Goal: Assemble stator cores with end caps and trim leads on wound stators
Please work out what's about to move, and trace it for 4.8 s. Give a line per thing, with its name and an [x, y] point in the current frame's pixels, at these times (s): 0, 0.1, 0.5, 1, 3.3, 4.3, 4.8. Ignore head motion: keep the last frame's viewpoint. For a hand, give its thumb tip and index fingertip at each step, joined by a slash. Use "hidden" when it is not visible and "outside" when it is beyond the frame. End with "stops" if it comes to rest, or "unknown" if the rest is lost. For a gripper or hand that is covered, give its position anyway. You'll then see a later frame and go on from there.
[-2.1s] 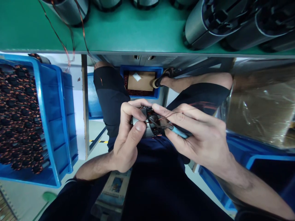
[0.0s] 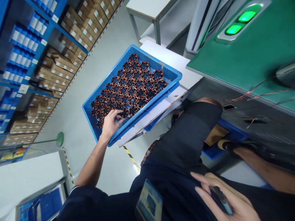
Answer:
copper-wound stator: [118, 117] [119, 116] [120, 114] [131, 118] hidden hidden hidden
copper-wound stator: [287, 75] [287, 75] [287, 75] [287, 75] outside [281, 197] [273, 199]
blue-handled wire cutters: hidden [219, 198] [209, 197] [216, 202] outside [243, 154] outside
left hand: [124, 116]/[123, 111] [124, 116]/[123, 112] [125, 112]/[125, 110] outside outside unknown

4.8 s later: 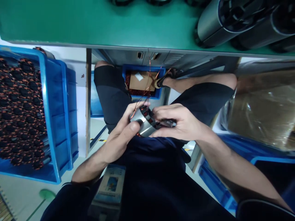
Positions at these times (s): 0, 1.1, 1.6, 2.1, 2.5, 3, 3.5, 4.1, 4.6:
copper-wound stator: [144, 121] [146, 117] [149, 119] [151, 119] [151, 121] [149, 119] [151, 124] [149, 115] [147, 120]
blue-handled wire cutters: [166, 123] [185, 128] [181, 133] [179, 128] [180, 130] [177, 119] [177, 124] [169, 114] [179, 132]
left hand: [134, 122]/[147, 101] [147, 124]/[149, 104] [153, 130]/[153, 105] [146, 122]/[151, 104] [150, 126]/[154, 106] [147, 119]/[152, 104] [148, 117]/[157, 114] [145, 104]/[146, 107] [167, 151]/[133, 102]
right hand: [147, 135]/[156, 129] [176, 125]/[163, 114] [172, 127]/[156, 116] [173, 122]/[157, 106] [170, 125]/[160, 120] [171, 116]/[157, 108] [170, 120]/[154, 106] [164, 111]/[149, 100] [145, 136]/[153, 134]

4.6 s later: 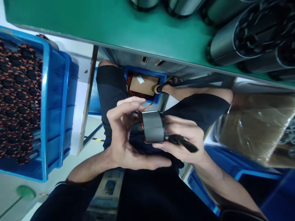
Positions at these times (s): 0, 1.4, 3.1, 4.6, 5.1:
copper-wound stator: [153, 127] [46, 133] hidden hidden hidden
blue-handled wire cutters: [182, 142] [73, 124] hidden hidden hidden
left hand: [172, 162]/[144, 109] [47, 138]/[49, 130] unknown
right hand: [148, 142]/[155, 141] [64, 133]/[26, 114] outside unknown

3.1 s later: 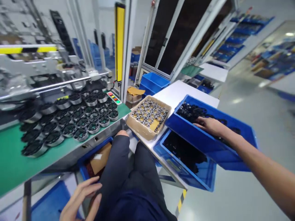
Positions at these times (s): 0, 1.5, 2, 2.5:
steel stator core: hidden [149, 116] [141, 129] [129, 148]
steel stator core: hidden [153, 121] [144, 138] [130, 164]
black plastic end cap: hidden hidden [147, 146] [137, 146]
black plastic end cap: hidden hidden [161, 148] [147, 146]

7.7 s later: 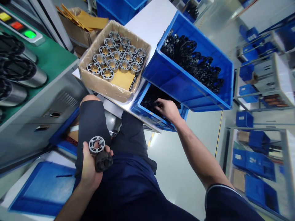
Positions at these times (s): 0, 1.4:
steel stator core: [104, 161] [99, 168]
steel stator core: [97, 145] [91, 147]
left hand: [87, 141]/[101, 143] [94, 157]/[99, 143]
right hand: [153, 105]/[155, 103] [94, 162]/[92, 152]

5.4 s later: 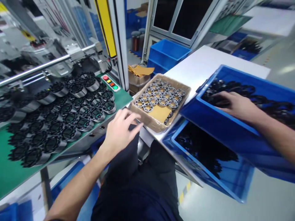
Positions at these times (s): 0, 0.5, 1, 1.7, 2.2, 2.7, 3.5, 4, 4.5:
steel stator core: hidden [149, 105] [152, 113] [129, 164] [131, 170] [132, 170] [129, 167] [128, 170] [129, 172]
steel stator core: hidden hidden [155, 124] [124, 182] [131, 196] [130, 198] [129, 194] [126, 195] [126, 200]
black plastic end cap: hidden hidden hidden [258, 93] [140, 176] [141, 175] [138, 170] [137, 172] [137, 175]
black plastic end cap: hidden hidden hidden [276, 89] [156, 180] [155, 182] [149, 183] [149, 185] [149, 189]
left hand: [140, 121]/[139, 118] [156, 106]/[154, 102] [156, 119]/[157, 111] [123, 162]/[135, 148] [125, 171]/[137, 155] [132, 174]/[142, 156] [126, 171]/[139, 156] [125, 170]/[137, 157] [126, 170]/[138, 160]
right hand: [208, 101]/[212, 99] [204, 104]/[210, 104] [208, 103]/[211, 98] [250, 81]/[260, 82] [139, 178]/[140, 168] [132, 198]/[137, 161] [134, 188]/[137, 163] [132, 189]/[135, 174] [129, 192]/[134, 175]

